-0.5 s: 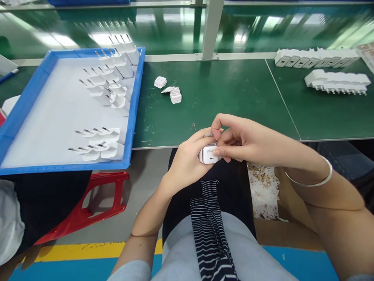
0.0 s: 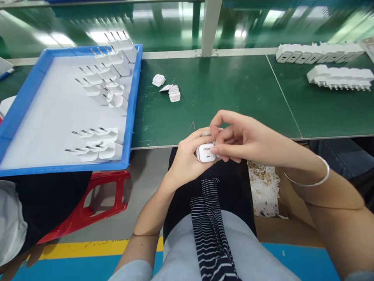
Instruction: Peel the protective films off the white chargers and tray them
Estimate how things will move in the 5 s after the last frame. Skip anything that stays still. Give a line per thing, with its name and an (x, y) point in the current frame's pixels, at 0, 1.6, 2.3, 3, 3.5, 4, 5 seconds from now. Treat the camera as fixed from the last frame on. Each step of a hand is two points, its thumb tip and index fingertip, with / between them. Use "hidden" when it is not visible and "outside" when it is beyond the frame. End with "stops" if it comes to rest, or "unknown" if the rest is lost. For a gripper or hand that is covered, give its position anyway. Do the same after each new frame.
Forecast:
pair of white chargers: (207, 153) (106, 87) hidden hidden (49, 121) stops
pair of white chargers: (320, 76) (320, 76) (320, 76) (320, 76) (320, 76) (320, 76) (278, 92)
left hand: (224, 157)/(224, 144) (120, 111)/(119, 95) (102, 110)/(91, 99) (121, 124)/(132, 118) (222, 152)/(227, 160) (218, 133)/(222, 135) (217, 135)/(216, 134)
right hand: (213, 152)/(219, 140) (224, 123)/(217, 117) (231, 121)/(224, 119) (230, 120)/(222, 120) (233, 135)/(224, 130) (294, 81)/(296, 78) (264, 101)/(285, 83)

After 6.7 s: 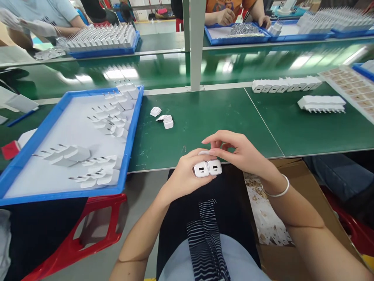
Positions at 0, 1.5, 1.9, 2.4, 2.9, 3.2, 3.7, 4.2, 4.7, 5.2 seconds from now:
white printed face label: hidden (210, 150) (210, 150) (219, 146) (225, 161) (216, 165) (216, 166) (217, 165) (217, 165) (212, 160)
left hand: (215, 175)/(220, 165) (216, 178)/(219, 162) (217, 175)/(220, 158) (217, 174)/(218, 158) (211, 171)/(215, 156) (212, 171)/(217, 156) (214, 172)/(218, 156) (214, 171)/(220, 157) (216, 170)/(220, 156) (215, 167)/(217, 151)
right hand: (208, 153)/(203, 150) (216, 147)/(214, 152) (213, 149)/(215, 152) (217, 146)/(222, 146) (224, 163)/(227, 151) (217, 168)/(226, 164) (217, 170)/(227, 164) (217, 167)/(226, 161) (216, 168)/(226, 159) (208, 164)/(218, 155)

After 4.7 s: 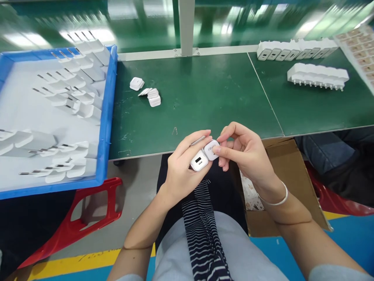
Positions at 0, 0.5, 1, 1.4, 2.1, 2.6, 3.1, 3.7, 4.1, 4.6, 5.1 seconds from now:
pair of white chargers: (205, 156) (200, 150) (200, 151) (205, 158) (203, 172) (197, 163) (200, 166) (200, 168) (199, 167) (201, 166) (201, 163)
white printed face label: (212, 150) (207, 144) (210, 146) (215, 151) (216, 170) (209, 157) hidden hidden hidden hidden (214, 155)
white printed face label: hidden hidden hidden hidden (199, 149) (217, 121) (202, 167) (203, 168) (202, 167) (201, 166) (197, 167)
left hand: (211, 156)/(216, 140) (210, 152)/(212, 134) (212, 154)/(215, 134) (215, 158)/(217, 136) (215, 180)/(219, 159) (210, 168)/(210, 149) (214, 165)/(214, 152) (215, 165)/(216, 153) (212, 163)/(215, 153) (212, 163)/(216, 154) (211, 164)/(212, 146)
right hand: (211, 154)/(223, 143) (202, 150)/(213, 138) (218, 153)/(207, 132) (202, 167)/(201, 139) (201, 155)/(205, 148) (222, 121)/(222, 127) (202, 161)/(204, 167) (202, 161)/(204, 167) (201, 161)/(207, 166) (203, 161)/(205, 165) (206, 175)/(202, 163)

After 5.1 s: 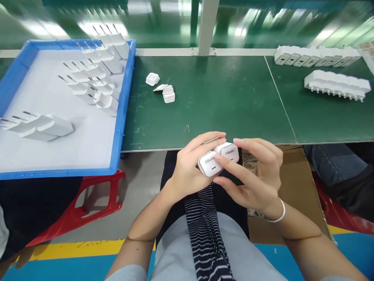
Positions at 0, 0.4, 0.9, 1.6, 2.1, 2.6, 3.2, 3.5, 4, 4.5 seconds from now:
pair of white chargers: (219, 159) (221, 162) (224, 163) (123, 155) (56, 145) (75, 146) stops
pair of white chargers: (320, 81) (320, 81) (320, 81) (320, 81) (320, 81) (286, 98) (233, 125) (216, 134) (214, 152) (215, 170)
white printed face label: (229, 153) (232, 157) (236, 159) hidden hidden hidden hidden hidden hidden hidden
left hand: (225, 162)/(229, 144) (235, 169)/(234, 148) (245, 174)/(242, 149) (121, 156)/(134, 145) (102, 131)/(90, 150) (176, 159)/(182, 130) (252, 156)/(231, 122) (233, 141)/(222, 126) (230, 159)/(231, 137) (231, 185)/(231, 165)
right hand: (220, 172)/(218, 159) (236, 171)/(217, 160) (251, 169)/(241, 147) (236, 143)/(237, 133) (237, 128)/(232, 130) (340, 45)/(338, 51) (222, 137)/(254, 110) (213, 152)/(241, 126) (240, 157)/(240, 140) (212, 149)/(216, 151)

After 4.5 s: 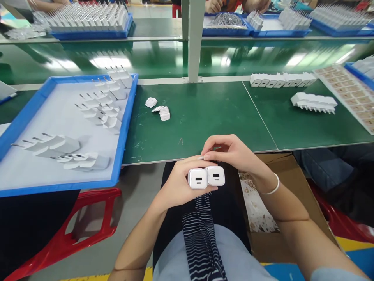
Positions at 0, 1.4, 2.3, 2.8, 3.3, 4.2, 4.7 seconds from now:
pair of white chargers: (207, 177) (205, 170) (205, 169) (205, 167) (211, 176) (200, 173) (200, 176)
white printed face label: (202, 158) (213, 166) (213, 167) (213, 165) (220, 176) hidden hidden
white printed face label: hidden hidden hidden hidden (206, 158) (203, 173) (203, 176)
left hand: (220, 190)/(218, 171) (210, 174)/(213, 158) (212, 173)/(215, 159) (218, 175)/(216, 159) (219, 182)/(223, 170) (212, 176)/(216, 166) (212, 176)/(216, 169)
right hand: (201, 157)/(205, 159) (213, 162)/(220, 165) (212, 162)/(219, 168) (212, 162)/(214, 156) (205, 155)/(208, 158) (203, 170)/(200, 169) (201, 171)/(199, 173)

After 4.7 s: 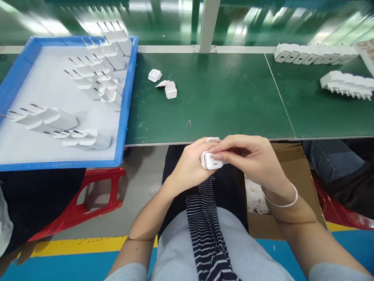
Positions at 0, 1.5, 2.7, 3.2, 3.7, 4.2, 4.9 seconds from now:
pair of white chargers: (212, 160) (215, 159) hidden hidden (85, 114) stops
pair of white chargers: (334, 81) (334, 81) (334, 81) (334, 81) (313, 68) (273, 132) (232, 173)
left hand: (221, 161)/(227, 153) (228, 165)/(230, 153) unknown
right hand: (212, 155)/(211, 156) (208, 156)/(215, 151) (238, 144)/(221, 140) (289, 85)/(289, 84) (281, 75)/(312, 64) (230, 144)/(265, 121) (225, 151)/(227, 149)

